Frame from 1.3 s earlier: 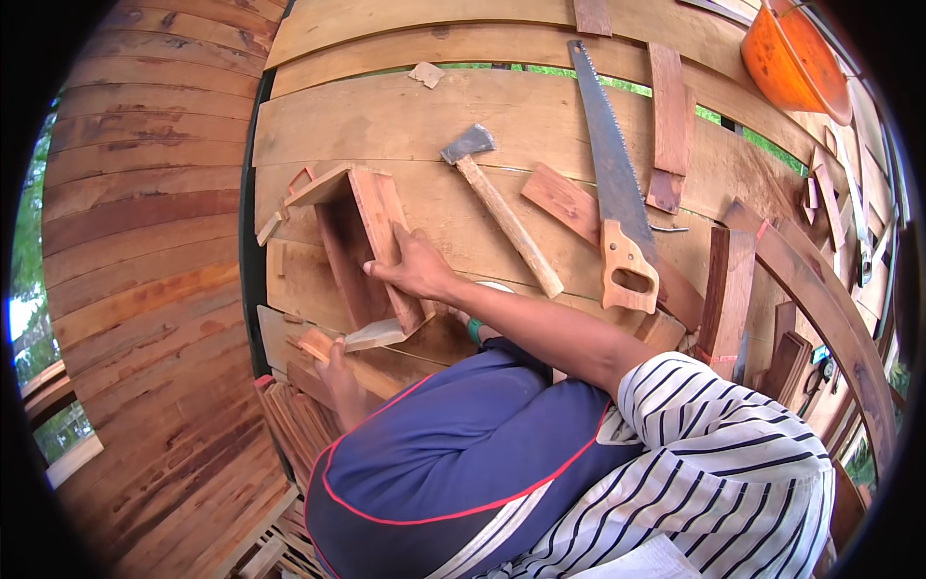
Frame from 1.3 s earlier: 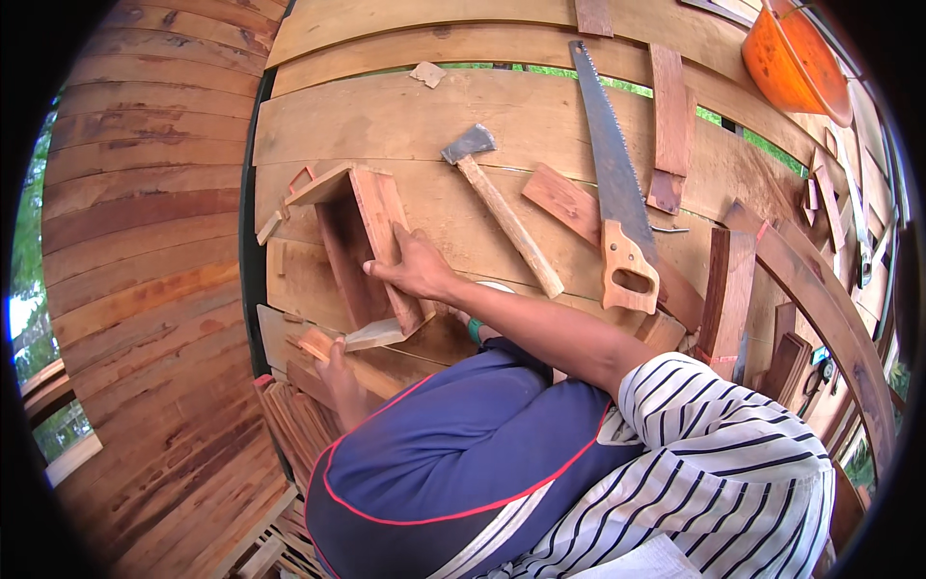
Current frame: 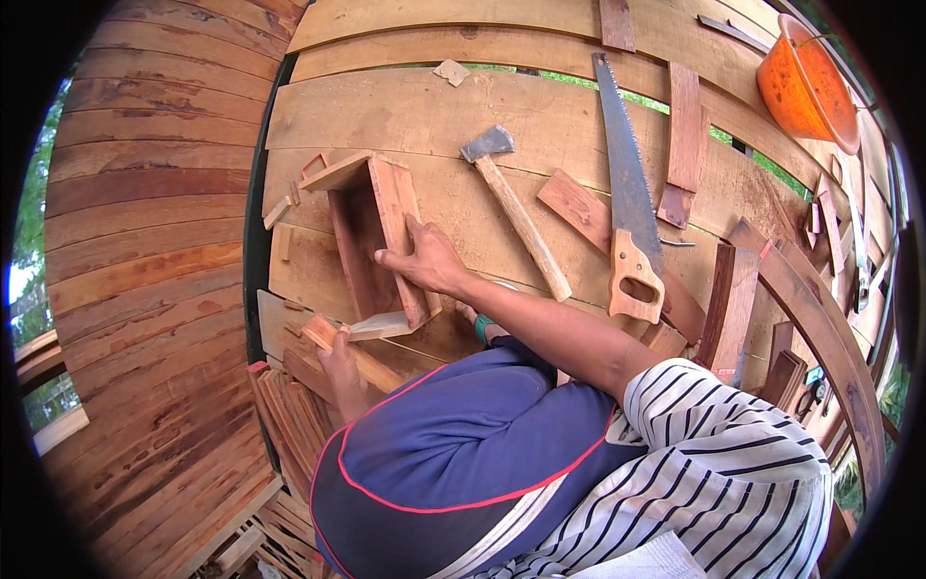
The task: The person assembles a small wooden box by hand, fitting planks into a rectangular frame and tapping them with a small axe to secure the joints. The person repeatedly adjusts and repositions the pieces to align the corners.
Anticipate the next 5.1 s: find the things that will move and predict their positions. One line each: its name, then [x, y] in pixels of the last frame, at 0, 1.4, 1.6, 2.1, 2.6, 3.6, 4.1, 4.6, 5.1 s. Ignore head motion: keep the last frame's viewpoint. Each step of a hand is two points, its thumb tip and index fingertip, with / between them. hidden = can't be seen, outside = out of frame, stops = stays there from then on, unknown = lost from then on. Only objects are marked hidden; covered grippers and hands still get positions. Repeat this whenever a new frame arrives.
orange plank with dark red streak: [357, 359] [349, 359] [335, 336] [315, 334] [316, 198] [317, 198] [317, 197] [320, 194] [323, 192]
plain pinkish-brown plank: [398, 239] [398, 238] [397, 236] [399, 239] [413, 248] stops
left hand: [343, 327]/[330, 324] [343, 325]/[329, 319] [361, 310]/[324, 291] [354, 322]/[338, 295] [385, 220]/[357, 161] [388, 210]/[365, 152] [355, 186]/[361, 153] [358, 183]/[362, 150] [362, 184]/[364, 149]
right hand: [378, 259]/[414, 219] [381, 254]/[415, 234] [379, 255]/[417, 232] [381, 255]/[424, 225] [391, 257]/[431, 225] stops

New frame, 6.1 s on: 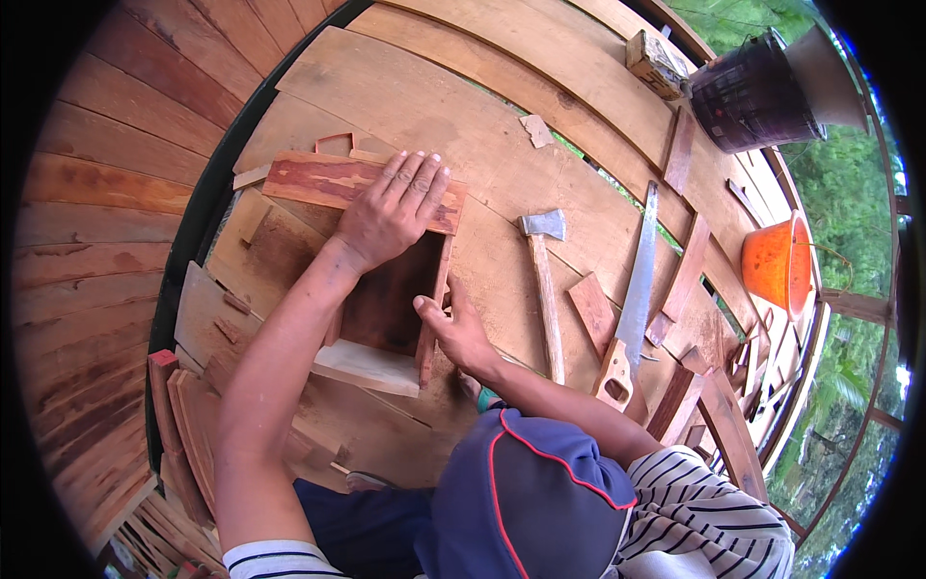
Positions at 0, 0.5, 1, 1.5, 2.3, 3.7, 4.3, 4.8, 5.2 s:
orange plank with dark red streak: [362, 188] [364, 191] [361, 189] [358, 186] [219, 390] [207, 405] [208, 407] [202, 419] [197, 360]
plain pinkish-brown plank: [435, 297] [417, 276] [409, 274] [427, 275] hidden hidden [468, 226] [455, 251] [456, 253]
left hand: [423, 203]/[442, 168] [400, 192]/[424, 163] [391, 192]/[417, 163] [403, 196]/[426, 159] [231, 413]/[224, 394] [224, 427]/[210, 413] [217, 433]/[206, 413] [215, 441]/[198, 424] [208, 362]/[194, 335]
right hand: [414, 301]/[448, 271] [395, 298]/[435, 269] [387, 300]/[429, 270] [400, 292]/[433, 267] [429, 252]/[446, 235] [437, 254]/[449, 244] [447, 245]/[454, 239] [439, 257]/[443, 254] [440, 263]/[451, 253]

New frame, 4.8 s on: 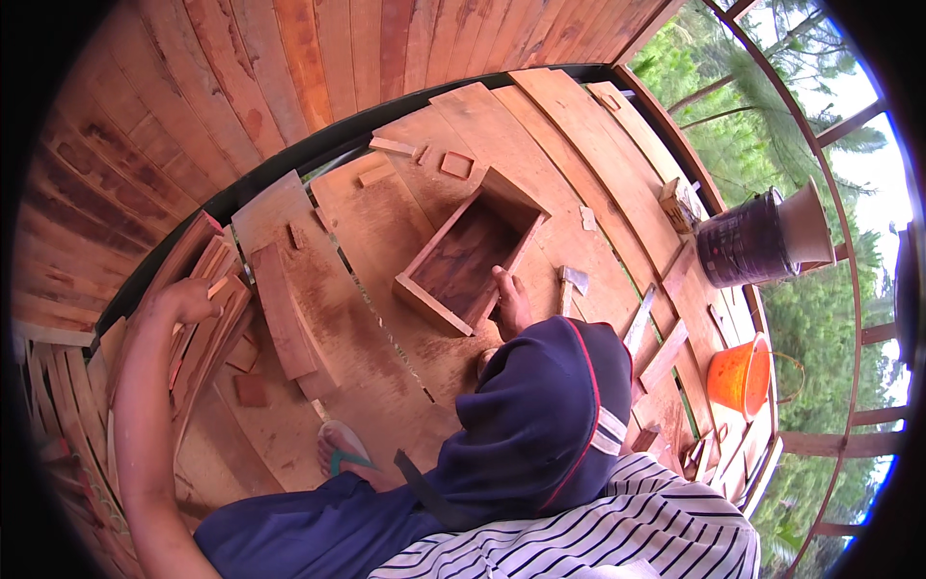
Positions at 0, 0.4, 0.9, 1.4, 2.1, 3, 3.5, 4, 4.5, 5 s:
orange plank with dark red streak: [216, 289] [260, 234] [432, 252] [469, 260] [485, 252] [478, 255] [477, 234] [333, 219] [376, 280] [351, 338]
plain pinkish-brown plank: [505, 272] [505, 274] [494, 278] stops
left hand: [217, 313]/[204, 294] [277, 237]/[266, 217] [494, 213]/[441, 171] [523, 234]/[482, 187] [536, 223]/[497, 181] [524, 232]/[493, 200] [527, 207]/[487, 165] [390, 163]/[370, 154] [425, 235]/[402, 212] [398, 309]/[364, 262]
right hand: [496, 268]/[491, 274] [497, 271]/[497, 276] [482, 271]/[493, 278] [484, 276]/[493, 283] [485, 276]/[493, 281] [477, 278]/[488, 282] [477, 276]/[490, 279] [478, 273]/[488, 279] [490, 273]/[497, 276] [486, 271]/[495, 275]

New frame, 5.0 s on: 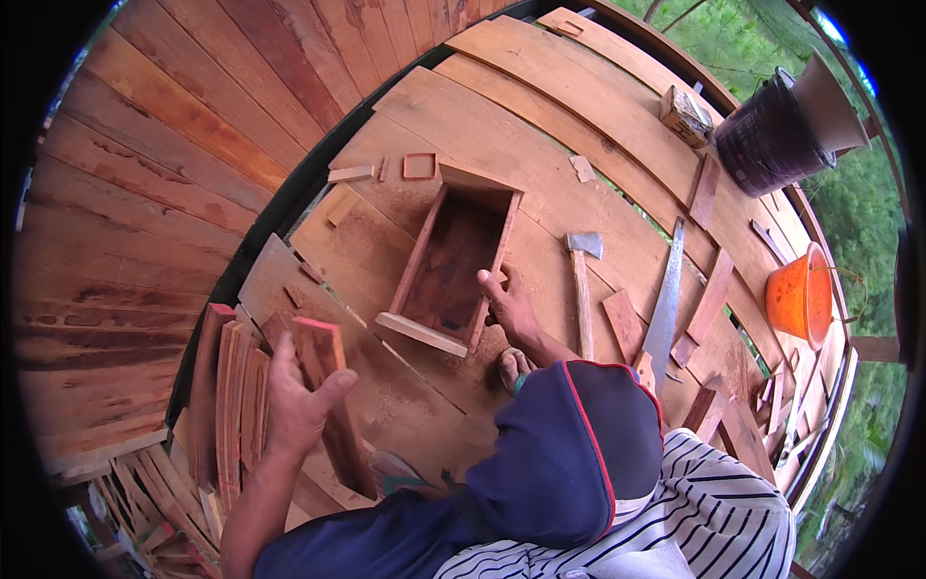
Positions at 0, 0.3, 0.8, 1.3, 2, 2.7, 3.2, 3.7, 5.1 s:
orange plank with dark red streak: [334, 405] [330, 457] [405, 428] stops
plain pinkish-brown plank: [495, 271] [499, 270] [492, 276] [523, 294] [482, 280] [450, 284] [449, 273] [445, 273] [437, 253]
left hand: [359, 374]/[326, 330] [412, 449]/[384, 415] [470, 411]/[446, 400] [463, 372]/[410, 322] [433, 341]/[421, 334] [392, 320]/[383, 309] [385, 313]/[381, 295] [378, 316]/[375, 300] [379, 296]/[362, 271]
right hand: [480, 271]/[499, 264] [487, 268]/[493, 272] [484, 276]/[488, 276] [522, 286]/[504, 294] [464, 280]/[481, 286] [523, 261]/[508, 240] [518, 255]/[496, 234] [520, 243]/[513, 237] [518, 210]/[507, 197]

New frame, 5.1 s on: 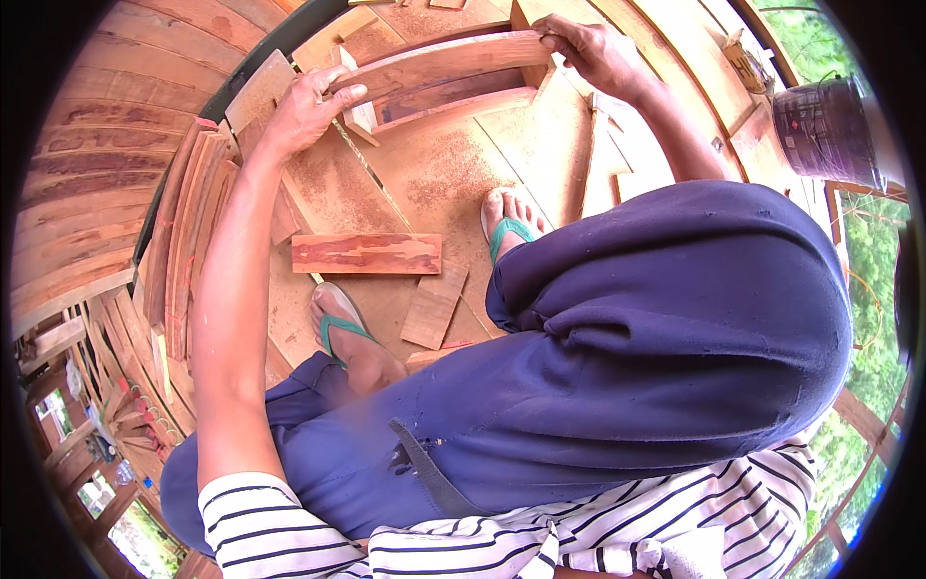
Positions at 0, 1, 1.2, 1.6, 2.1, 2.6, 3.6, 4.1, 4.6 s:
open wooden box frame: [446, 94] [446, 94] [446, 94] [446, 94] [446, 94] [446, 94] [431, 32] stops
plain pinkish-brown plank: [441, 62] [448, 62] [436, 64] [436, 65] [446, 61] [408, 95] [492, 160] stops
small axe with wooden handle: [595, 152] [595, 152] [595, 152] [595, 152] [595, 152] [595, 152] [625, 146] [576, 102] [564, 62]
left hand: [363, 91]/[354, 72] [354, 91]/[354, 80] [360, 91]/[357, 79] [375, 83]/[360, 80] [382, 84]/[367, 80] [359, 90]/[355, 85] [359, 1]/outside outside [337, 31]/outside
right hand: [543, 39]/[534, 28] [537, 43]/[525, 29] [558, 46]/[539, 27] [552, 32]/[543, 19] [554, 42]/[545, 24] [473, 92]/[471, 74] [603, 160]/[626, 138] [565, 107]/[525, 77] [570, 92]/[554, 47]

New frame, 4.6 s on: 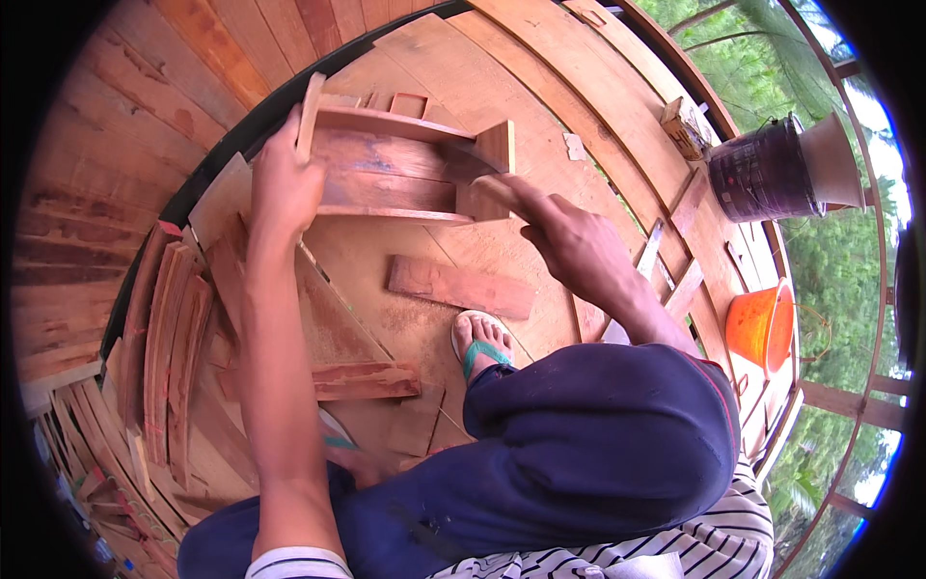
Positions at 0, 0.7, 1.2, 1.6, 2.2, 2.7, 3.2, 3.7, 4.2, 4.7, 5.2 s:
orange plank with dark red streak: [340, 381] [340, 381] [340, 381] [340, 381] [340, 381] [340, 381] [340, 381] [340, 381] [340, 381] [336, 385] [267, 289]
plain pinkish-brown plank: [460, 287] [460, 287] [439, 297] [395, 208] [402, 202] [434, 184] [422, 181] [385, 118] [198, 346] [175, 363] [216, 334]
small axe with wooden handle: [528, 207] [559, 264] stops
left hand: [307, 164]/[306, 111] [338, 210]/[319, 186] [283, 190]/[307, 189] [303, 191]/[336, 179] [406, 228]/[392, 199] [389, 218]/[392, 217] [379, 217]/[385, 214] [376, 158]/[364, 158] [214, 365]/[186, 331] [191, 362]/[179, 351] [227, 328]/[230, 323]
right hand: [531, 231]/[517, 186] [523, 287]/[531, 252] [471, 306]/[471, 290] [443, 198]/[428, 179] [426, 193]/[404, 175] [562, 232]/[590, 210] [545, 303]/[562, 280] [549, 315]/[566, 286] [465, 340]/[457, 308] [392, 403]/[361, 353] [277, 310]/[294, 273]

